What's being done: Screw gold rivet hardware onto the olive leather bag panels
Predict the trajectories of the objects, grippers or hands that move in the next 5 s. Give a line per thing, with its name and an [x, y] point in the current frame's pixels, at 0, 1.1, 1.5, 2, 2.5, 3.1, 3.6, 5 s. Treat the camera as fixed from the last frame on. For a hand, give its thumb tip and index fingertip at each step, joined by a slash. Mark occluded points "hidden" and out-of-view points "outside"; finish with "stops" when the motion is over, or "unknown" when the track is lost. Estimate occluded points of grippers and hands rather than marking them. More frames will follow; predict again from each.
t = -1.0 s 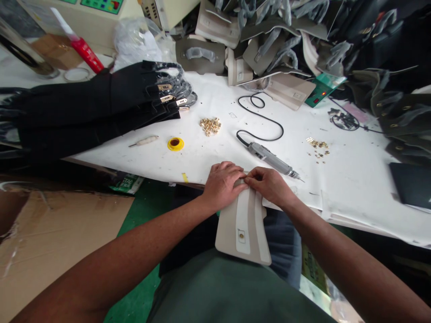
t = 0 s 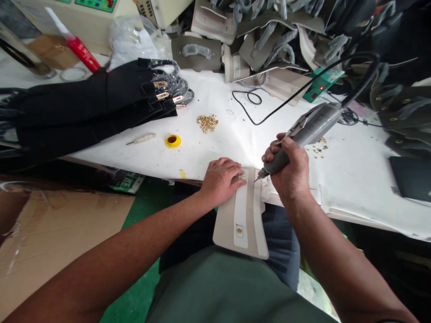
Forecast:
olive leather panel with beige backing and wrapped handle: [241, 214] [240, 217] [241, 218] [240, 210] [237, 212] [253, 209] [263, 208] [287, 185]
gray corded electric screwdriver: [300, 137] [271, 147] [272, 145] [282, 136] [346, 172] stops
left hand: [244, 182]/[245, 175] [245, 179]/[244, 176] [245, 180]/[244, 175] [243, 181]/[242, 175] [243, 182]/[240, 183] [247, 191]/[246, 178] [270, 191]/[264, 174] [294, 171]/[287, 166]
right hand: [288, 139]/[280, 142] [243, 156]/[249, 166] [242, 155]/[250, 166] [255, 143]/[261, 141] [255, 198]/[251, 194] [272, 209]/[274, 207] [280, 196]/[275, 194] [317, 179]/[292, 182]

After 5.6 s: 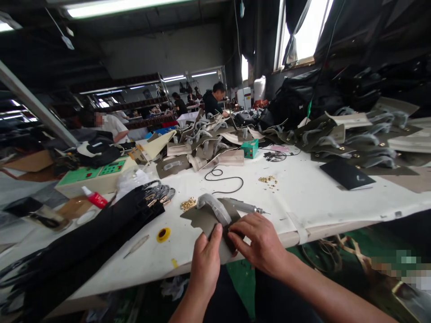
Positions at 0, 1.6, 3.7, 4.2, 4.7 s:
olive leather panel with beige backing and wrapped handle: [214, 224] [260, 241] hidden hidden hidden
olive leather panel with wrapped handle: hidden hidden [209, 149] [203, 147] [203, 209]
right hand: [231, 234]/[230, 234] [285, 198]/[282, 211] [226, 136]/[222, 143] [211, 134]/[211, 136] [214, 197]/[211, 204]

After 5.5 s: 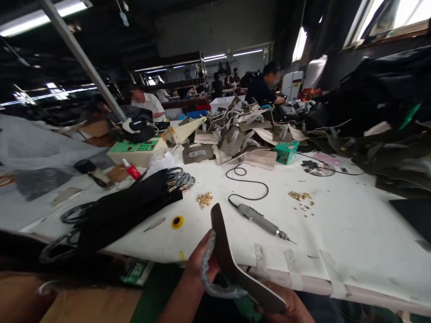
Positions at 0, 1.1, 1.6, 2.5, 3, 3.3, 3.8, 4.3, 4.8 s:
olive leather panel with wrapped handle: [237, 269] [211, 258] [198, 257] [222, 247] [230, 250] [229, 253] [224, 246] [221, 244] [227, 241]
gold rivet fitting: hidden [210, 198] [210, 198] [242, 233] [245, 238] [242, 241] [234, 235] [228, 236] [233, 236]
left hand: [218, 234]/[221, 231] [200, 240]/[207, 233] [186, 233]/[191, 228] [218, 244]/[218, 227] [234, 250]/[233, 230] [233, 252]/[233, 232] [226, 253]/[226, 232] [222, 248]/[223, 231] [228, 255]/[228, 243]
right hand: [261, 311]/[253, 316] [213, 200]/[210, 199] [209, 199]/[212, 200] [239, 237]/[240, 238] [241, 248]/[242, 243] [244, 249]/[239, 241] [238, 245]/[232, 235] [232, 245]/[227, 241] [236, 242]/[229, 244]

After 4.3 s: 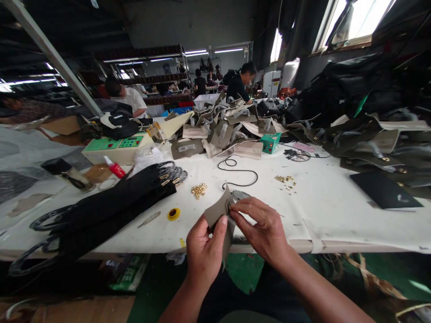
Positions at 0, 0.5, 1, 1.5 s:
olive leather panel with wrapped handle: [222, 221] [227, 218] [234, 231] [251, 241]
gold rivet fitting: [230, 207] [234, 207] [242, 217] [250, 227]
left hand: [225, 219]/[224, 206] [231, 224]/[229, 217] [237, 241]/[231, 224] [240, 274]/[239, 234]
right hand: [234, 214]/[230, 211] [237, 212]/[232, 213] [247, 222]/[243, 222] [252, 249]/[254, 238]

